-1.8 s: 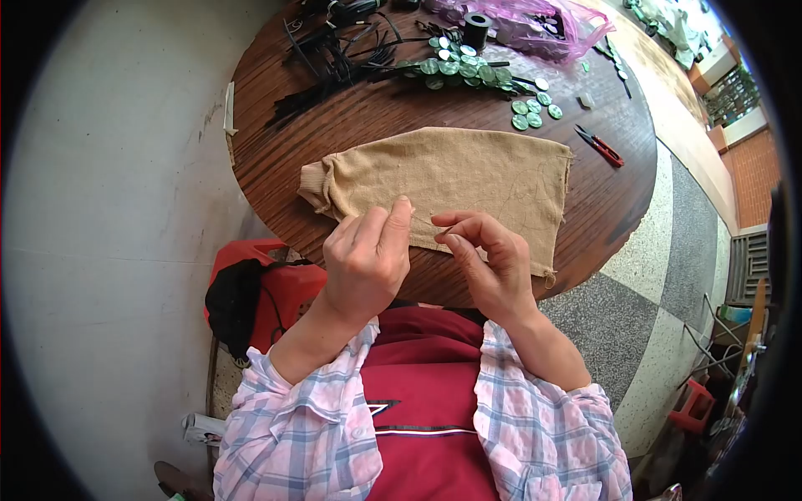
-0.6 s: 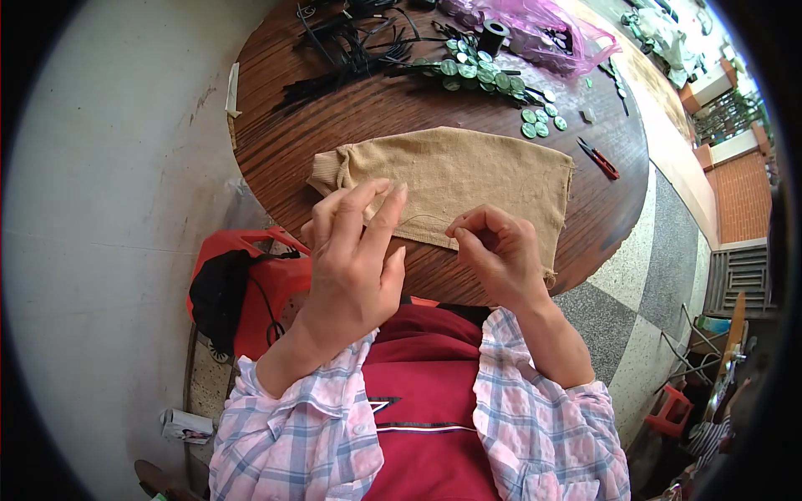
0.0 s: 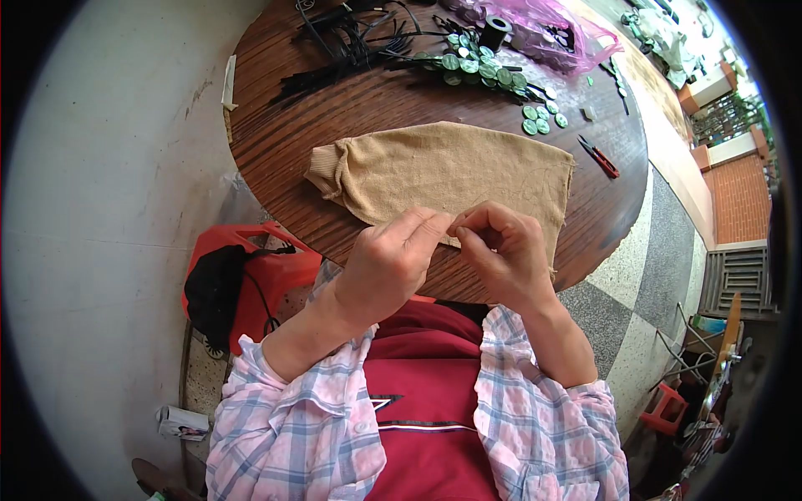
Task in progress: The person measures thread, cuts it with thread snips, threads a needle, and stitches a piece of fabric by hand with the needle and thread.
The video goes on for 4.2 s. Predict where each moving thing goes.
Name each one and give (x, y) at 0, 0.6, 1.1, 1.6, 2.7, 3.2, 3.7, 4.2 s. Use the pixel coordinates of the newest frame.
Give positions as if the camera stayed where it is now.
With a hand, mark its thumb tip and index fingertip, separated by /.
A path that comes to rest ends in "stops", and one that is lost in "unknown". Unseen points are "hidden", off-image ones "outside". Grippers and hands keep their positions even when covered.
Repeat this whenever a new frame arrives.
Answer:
thin dark sewing thread: (451, 229) (464, 213) (450, 217) (450, 216) (453, 213) (447, 221) (451, 226) (553, 209)
small sewing needle: (454, 230) (442, 211) (444, 213) (447, 214) (446, 213) (444, 216) (450, 226) (428, 223)
left hand: (432, 233)/(447, 216) (433, 215)/(439, 214) (429, 217)/(434, 209) (432, 223)/(440, 211) (429, 219)/(436, 209) (428, 220)/(432, 216) (435, 233)/(442, 229) (417, 223)/(421, 220)
right hand: (463, 234)/(464, 233) (488, 220)/(487, 208) (455, 234)/(466, 216) (462, 228)/(468, 214) (471, 225)/(475, 215) (451, 245)/(452, 212) (456, 222)/(456, 220) (655, 188)/(660, 169)

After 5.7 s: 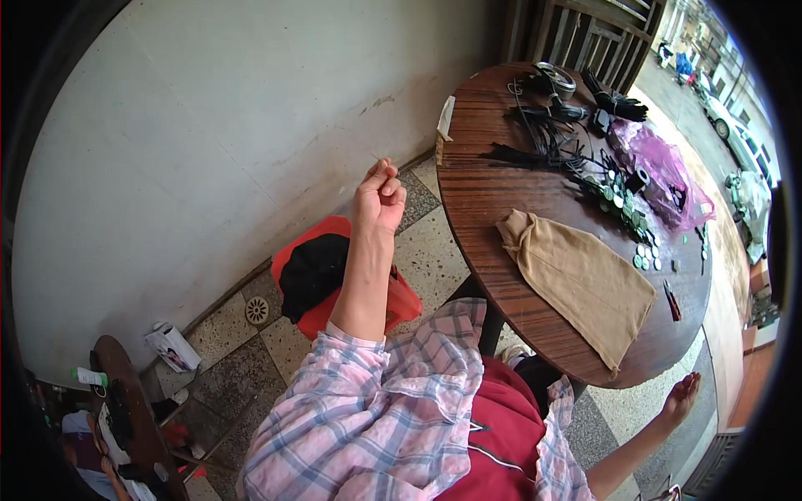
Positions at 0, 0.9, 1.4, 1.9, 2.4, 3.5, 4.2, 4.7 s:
thin dark sewing thread: (551, 283) (595, 300) (597, 298) (599, 296) (596, 293) (590, 293) (591, 289) (553, 272)
right hand: (696, 383)/(698, 374) (702, 368)/(699, 373) (699, 367)/(697, 370) (699, 360)/(697, 363) (697, 355)/(696, 358) (697, 354)/(694, 353) (694, 353)/(694, 352) (691, 362)/(690, 357)

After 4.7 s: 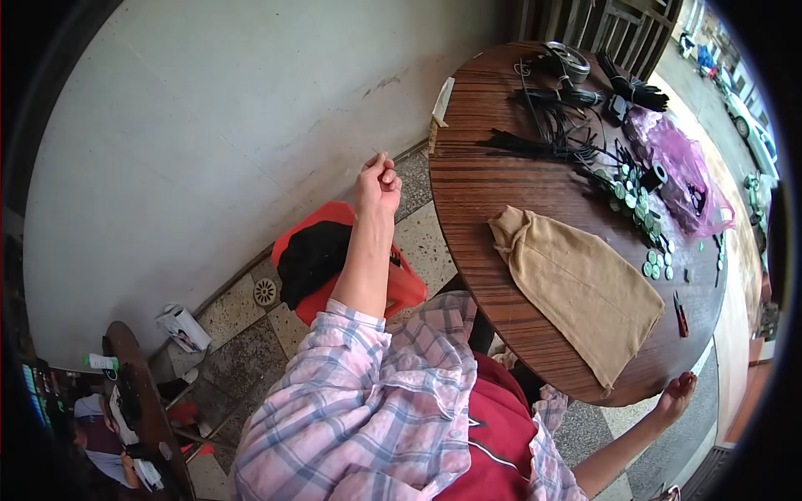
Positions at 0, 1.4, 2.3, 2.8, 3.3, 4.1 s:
thin dark sewing thread: (551, 276) (564, 274) (569, 291) (549, 278) stops
left hand: (380, 154)/(381, 154) (361, 152)/(360, 153) (359, 161)/(354, 163) (366, 155)/(366, 156) stops

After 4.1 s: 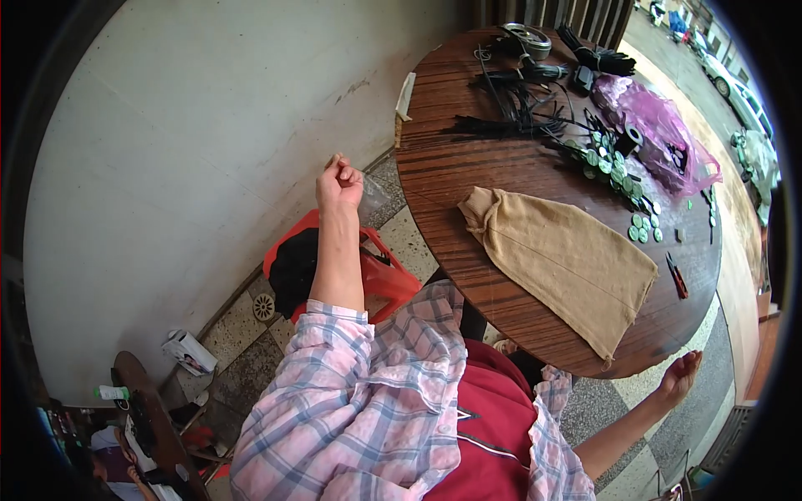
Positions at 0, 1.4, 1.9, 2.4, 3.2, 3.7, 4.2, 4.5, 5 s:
thin dark sewing thread: (526, 256) (569, 268) (574, 272) (574, 268) (533, 253) (529, 255) (529, 256) (530, 254) (585, 281)

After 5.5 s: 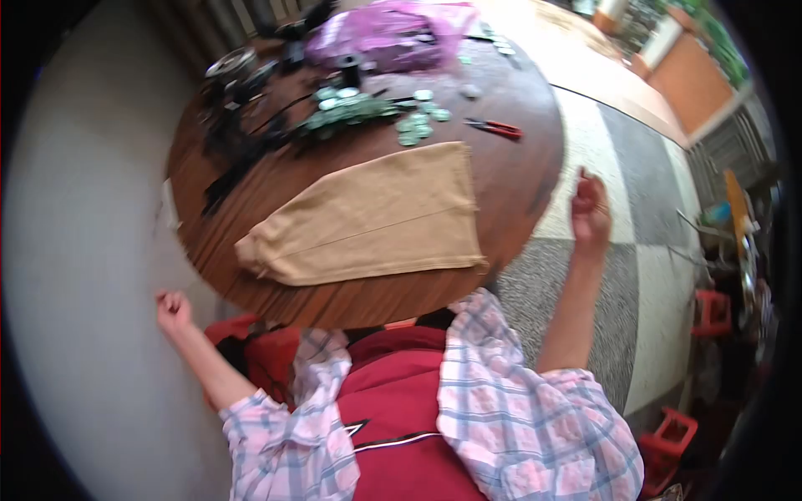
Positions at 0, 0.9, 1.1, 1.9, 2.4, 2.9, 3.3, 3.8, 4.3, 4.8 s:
thin dark sewing thread: (373, 230) (324, 243) (320, 245) (322, 242) (318, 246) (317, 246) (315, 249) (320, 247) (336, 244) (335, 242)

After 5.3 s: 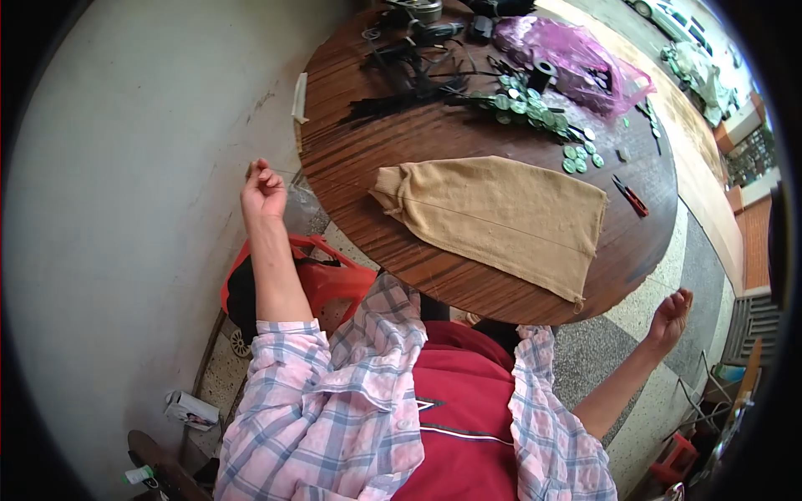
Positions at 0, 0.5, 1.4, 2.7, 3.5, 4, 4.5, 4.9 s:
thin dark sewing thread: (482, 223) (510, 227) (466, 217) (510, 196) (511, 223) (509, 235) (511, 236) (510, 245)
small sewing needle: hidden hidden hidden (422, 164) (506, 214) (509, 231) (512, 231) (518, 226)
left hand: (252, 166)/(252, 164) (251, 165)/(251, 159) (254, 166)/(252, 165) (407, 156)/(411, 157) (497, 207)/(499, 213) (509, 237)/(509, 241) (502, 224)/(508, 236) (506, 231)/(505, 236)
right hand: (690, 300)/(688, 294) (688, 301)/(688, 294) (685, 304)/(687, 294) (589, 199)/(589, 194) (542, 223)/(544, 206) (515, 236)/(516, 231) (525, 225)/(519, 230) (547, 232)/(552, 209)

